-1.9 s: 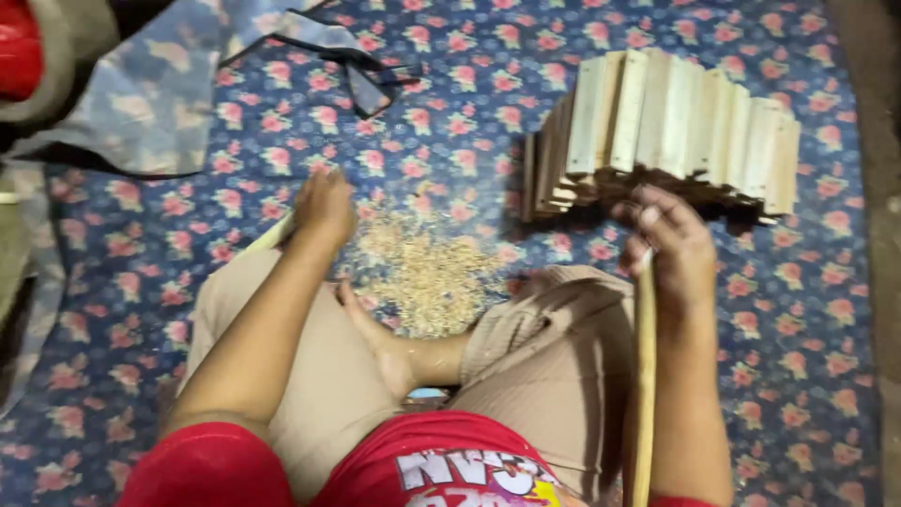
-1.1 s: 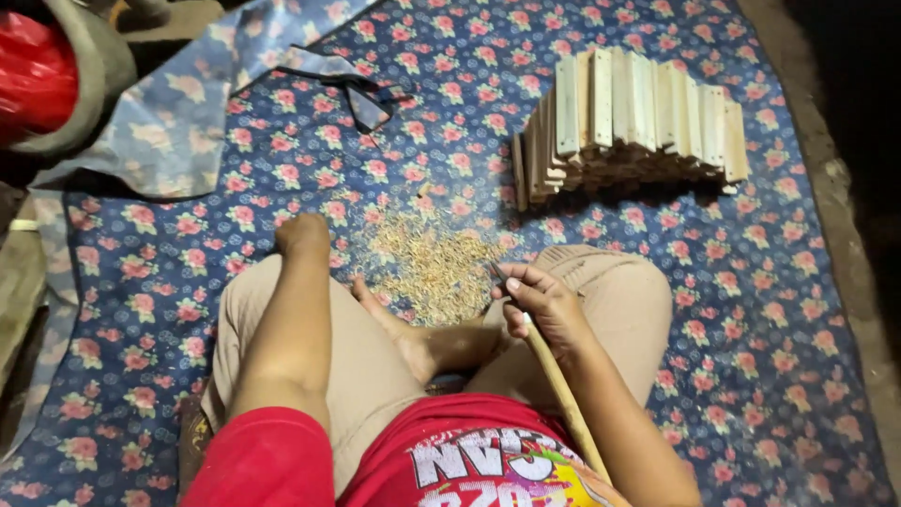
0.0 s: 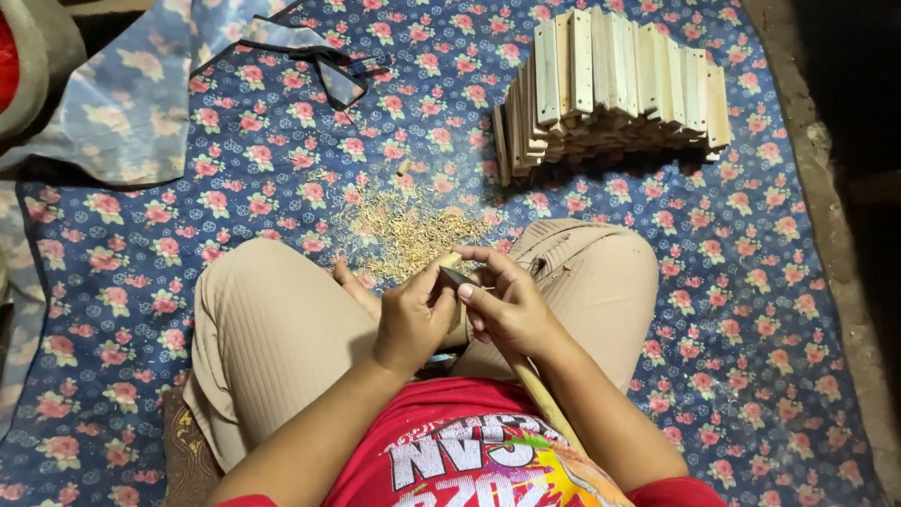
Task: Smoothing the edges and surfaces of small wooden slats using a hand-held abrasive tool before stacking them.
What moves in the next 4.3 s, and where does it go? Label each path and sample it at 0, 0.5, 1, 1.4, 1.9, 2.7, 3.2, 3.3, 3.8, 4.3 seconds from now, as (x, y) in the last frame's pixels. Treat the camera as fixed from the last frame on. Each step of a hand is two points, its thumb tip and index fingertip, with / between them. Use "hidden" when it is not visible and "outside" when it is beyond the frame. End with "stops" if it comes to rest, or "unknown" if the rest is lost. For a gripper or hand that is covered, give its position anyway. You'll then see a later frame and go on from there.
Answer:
small pale wooden slat: (449, 289) (450, 281) (434, 306) (432, 308) (440, 317) (434, 299) stops
left hand: (445, 288)/(452, 253) (458, 278)/(455, 255) (448, 275)/(451, 272) (445, 277)/(446, 281) (462, 287)/(458, 268) (430, 284)/(448, 277) (430, 281)/(448, 276) (431, 280)/(447, 280) (429, 283)/(443, 271) (413, 268)/(443, 277)
right hand: (462, 289)/(458, 252) (487, 266)/(472, 245) (470, 288)/(462, 253) (463, 293)/(454, 265) (473, 288)/(462, 257) (453, 299)/(446, 262) (461, 286)/(448, 262) (463, 285)/(449, 261) (455, 297)/(447, 260) (475, 283)/(465, 249)

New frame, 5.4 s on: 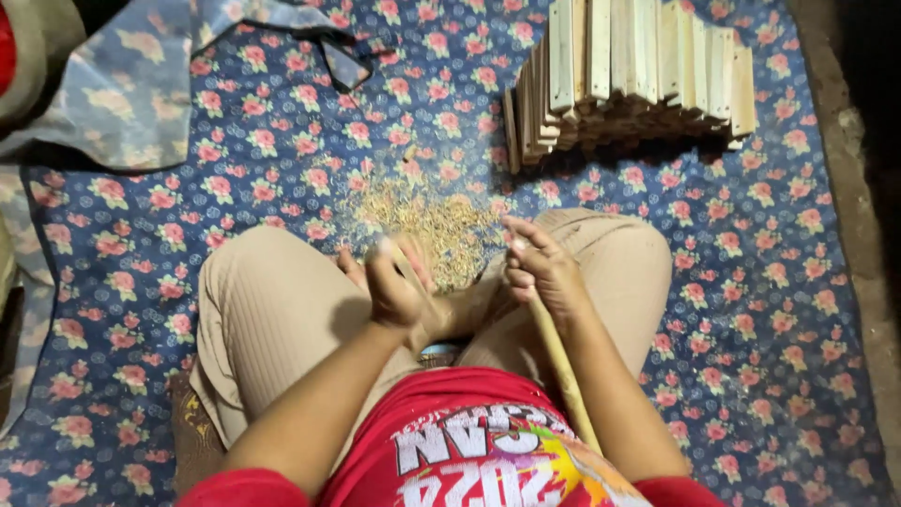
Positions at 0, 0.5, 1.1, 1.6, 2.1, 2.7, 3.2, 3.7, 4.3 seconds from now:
knife with long curved wooden handle: (553, 345) (571, 331) (542, 349) (525, 361) (542, 354) (531, 360) (545, 344) (525, 362) (529, 363)
small pale wooden slat: (415, 284) (468, 259) (442, 261) (441, 262) (453, 276) (451, 271) (449, 275) (428, 279) (433, 278)
left hand: (381, 241)/(416, 274) (426, 265)/(460, 241) (448, 255)/(447, 227) (446, 263)/(445, 228) (457, 264)/(458, 263) (448, 266)/(448, 232) (448, 256)/(456, 240) (445, 255)/(451, 256) (448, 262)/(452, 262)
right hand: (516, 245)/(509, 219) (520, 228)/(523, 201) (485, 247)/(478, 210) (456, 266)/(454, 225) (484, 252)/(475, 223) (465, 268)/(459, 228) (499, 247)/(486, 219) (466, 272)/(453, 239) (470, 276)/(454, 245)

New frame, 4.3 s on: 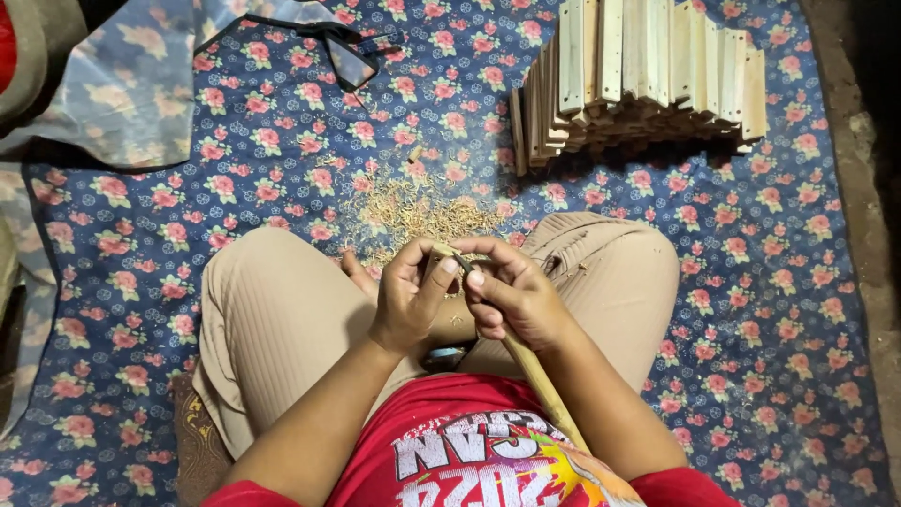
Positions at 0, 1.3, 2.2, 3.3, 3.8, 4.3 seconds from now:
knife with long curved wooden handle: (531, 365) (534, 372) (534, 371) (533, 367) (531, 355) (568, 328)
small pale wooden slat: (435, 279) (449, 280) (452, 277) (435, 288) (449, 286) (424, 326)
left hand: (451, 263)/(455, 263) (453, 267)/(454, 245) (455, 268)/(456, 245) (448, 255)/(457, 261) (458, 274)/(464, 288) (421, 346)/(425, 333)
right hand: (473, 277)/(457, 245) (473, 283)/(465, 237) (476, 280)/(468, 238) (476, 276)/(462, 248) (481, 261)/(469, 240) (549, 209)/(530, 204)

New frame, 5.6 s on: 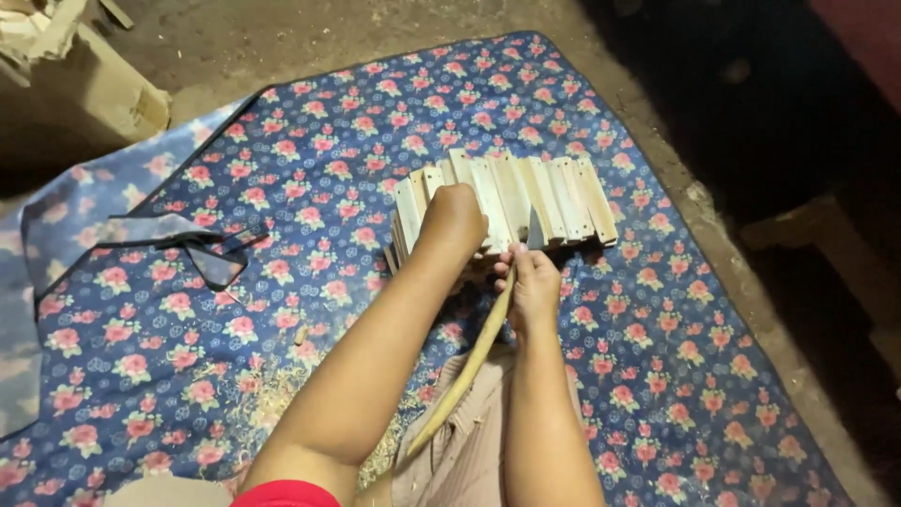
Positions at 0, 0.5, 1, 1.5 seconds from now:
knife with long curved wooden handle: (487, 338) (464, 351) (359, 363) (346, 382)
small pale wooden slat: (466, 190) (444, 202) stops
left hand: (480, 223)/(466, 212) (349, 406)/(341, 385) (261, 443)/(252, 427) (261, 453)/(258, 433)
right hand: (520, 244)/(514, 251) (506, 240)/(500, 245) (313, 293)/(326, 290) (335, 375)/(341, 340)

